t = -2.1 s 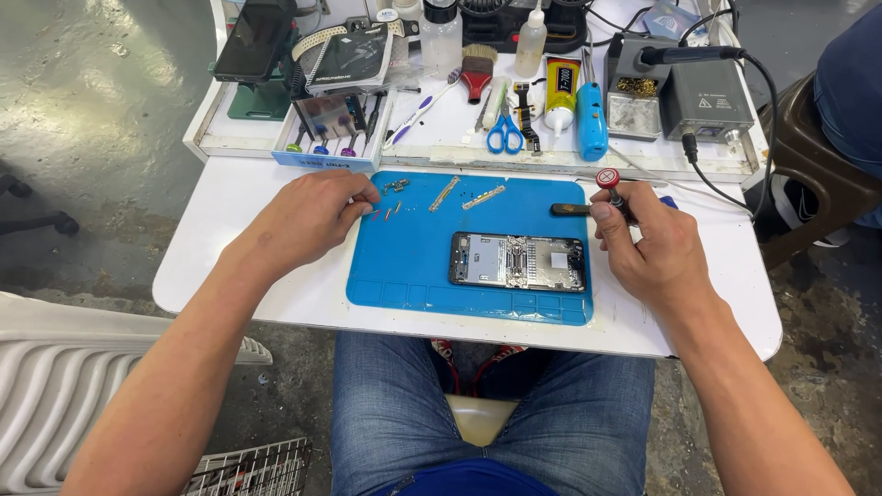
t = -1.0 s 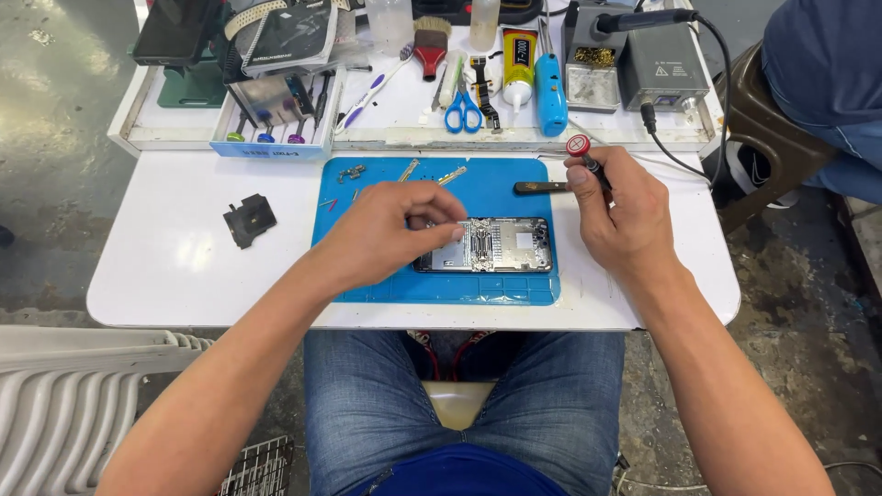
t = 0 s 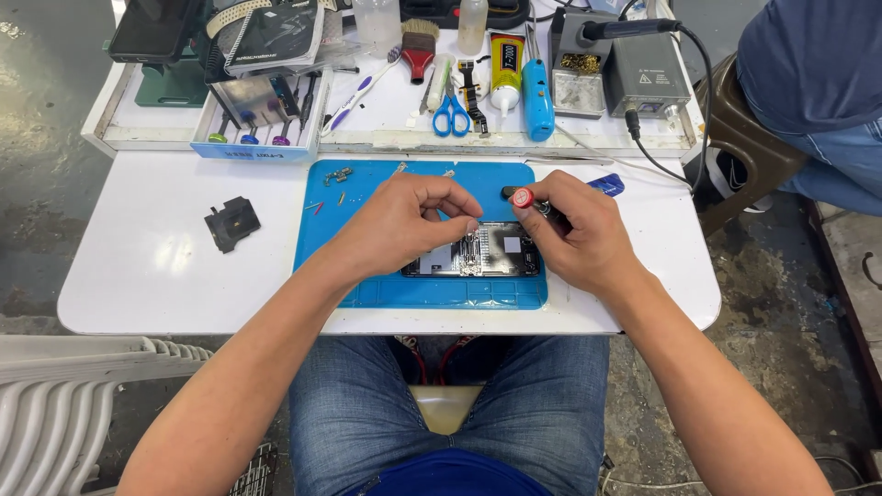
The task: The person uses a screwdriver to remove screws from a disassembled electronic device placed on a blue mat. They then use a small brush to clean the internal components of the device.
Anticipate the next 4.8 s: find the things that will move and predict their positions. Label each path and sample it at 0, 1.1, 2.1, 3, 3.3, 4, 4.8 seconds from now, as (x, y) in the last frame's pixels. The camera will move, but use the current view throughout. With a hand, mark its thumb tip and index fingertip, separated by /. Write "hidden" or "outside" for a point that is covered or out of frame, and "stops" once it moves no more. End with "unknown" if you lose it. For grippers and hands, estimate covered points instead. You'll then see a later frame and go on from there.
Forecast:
red-capped precision screwdriver: (536, 205) (526, 219) (533, 184) (537, 185) stops
disassembled smartphone: (473, 251) (473, 251) (464, 190) stops
left hand: (465, 223)/(480, 215) (322, 217)/(331, 210) (417, 172)/(429, 149) stops
right hand: (518, 201)/(517, 202) (512, 223)/(513, 210) (528, 182)/(510, 155) (532, 184)/(516, 155) stops

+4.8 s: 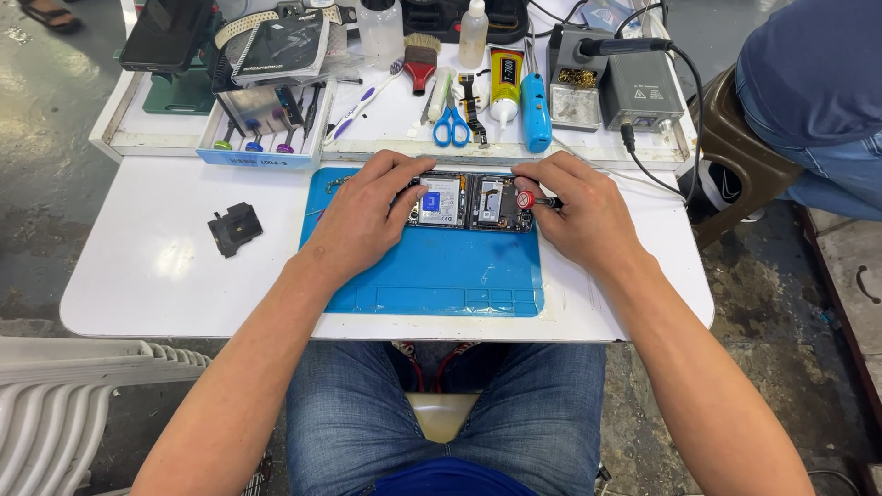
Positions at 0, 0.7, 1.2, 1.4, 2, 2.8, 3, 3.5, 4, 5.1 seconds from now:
red-capped precision screwdriver: (537, 201) (564, 200) (556, 208) stops
disassembled smartphone: (466, 201) (468, 256) stops
left hand: (422, 185)/(433, 159) (408, 281)/(430, 277) (437, 283)/(441, 239) (435, 281)/(437, 241) (332, 214)/(339, 208) (342, 220)/(350, 216) (421, 233)/(431, 225) (472, 239)/(468, 249) (469, 238)/(465, 246) (462, 241)/(467, 232)
right hand: (529, 195)/(518, 167) (535, 169)/(530, 172) (530, 180)/(525, 180) (530, 182)/(524, 181) (532, 183)/(528, 182) stops

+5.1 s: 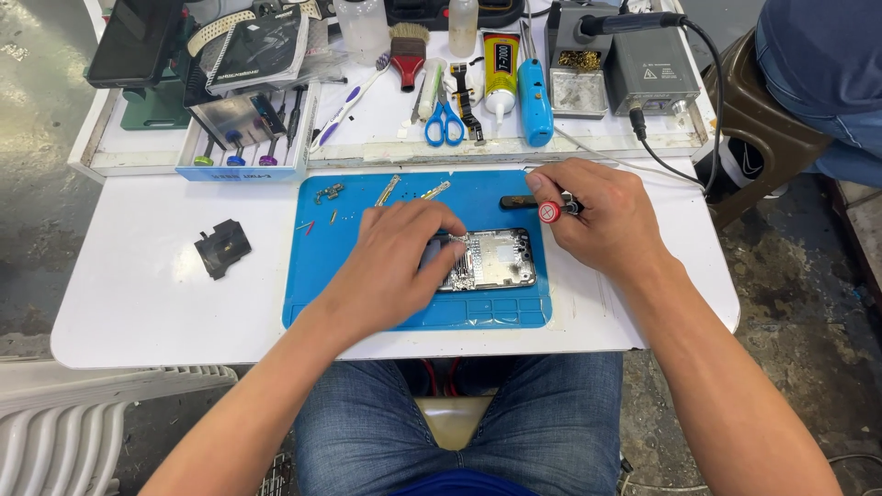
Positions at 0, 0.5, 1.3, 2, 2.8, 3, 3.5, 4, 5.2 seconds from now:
red-capped precision screwdriver: (558, 209) (604, 155) (509, 210) (512, 209) (515, 205) (515, 203) (520, 204) (528, 202) (356, 163)
left hand: (457, 251)/(463, 240) (456, 288)/(466, 275) (456, 289)/(462, 270) (456, 288)/(462, 269) (454, 287)/(450, 258) (457, 284)/(451, 257) (453, 277)/(465, 259) (454, 275)/(470, 257) (444, 301)/(451, 287)
right hand: (535, 180)/(531, 176) (583, 162)/(550, 158) (482, 227)/(515, 154) (485, 225)/(514, 162) (491, 222)/(518, 159) (492, 220)/(517, 162) (494, 222)/(524, 165) (500, 219)/(538, 165) (346, 186)/(352, 106)

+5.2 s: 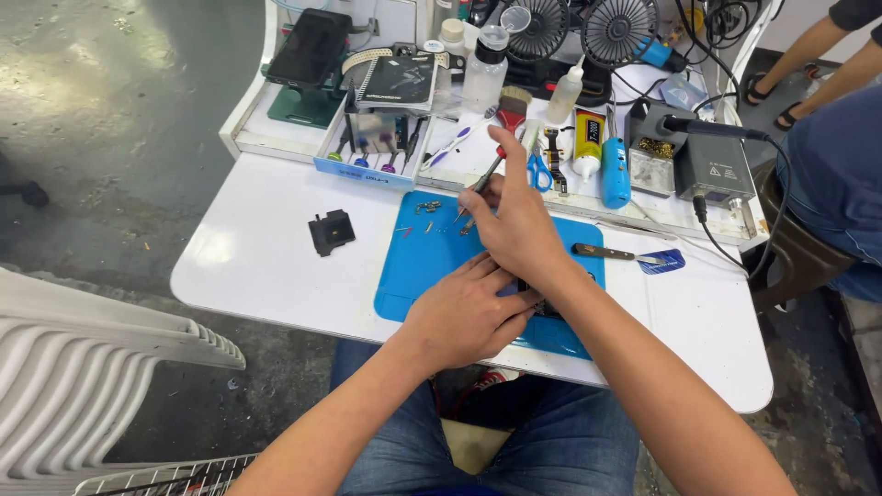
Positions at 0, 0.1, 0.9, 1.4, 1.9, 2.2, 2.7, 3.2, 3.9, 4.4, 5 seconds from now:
red-capped precision screwdriver: (484, 179) (480, 177) (488, 181) (629, 231) (603, 275) (605, 275) (604, 279) (614, 250) (581, 260) (588, 251) (576, 261)
left hand: (534, 311)/(534, 303) (535, 313)/(534, 305) (535, 312)/(539, 301) (548, 316)/(557, 298) stops
right hand: (469, 196)/(496, 133) (464, 194)/(489, 130) (469, 194)/(499, 129) (604, 237)/(667, 191) (578, 277)/(638, 225) (580, 279)/(642, 229) (576, 284)/(642, 231) (593, 251)/(649, 200) (570, 269)/(582, 218) (569, 258)/(580, 218) (581, 255)/(580, 213)

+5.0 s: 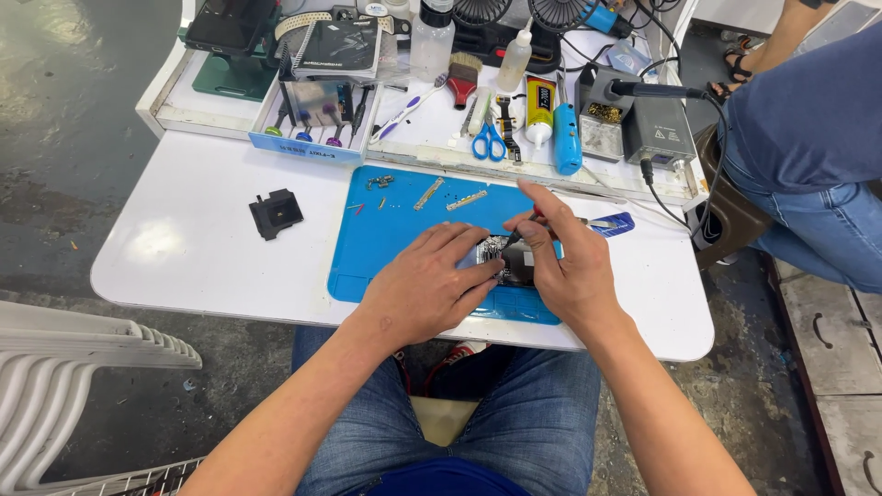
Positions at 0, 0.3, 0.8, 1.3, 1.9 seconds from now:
red-capped precision screwdriver: (521, 230) (519, 231) (505, 178) (412, 161) (592, 243)
right hand: (525, 223)/(522, 181) (526, 220)/(523, 181) (483, 193)/(529, 121) (400, 176)/(409, 114) (572, 241)/(630, 203)

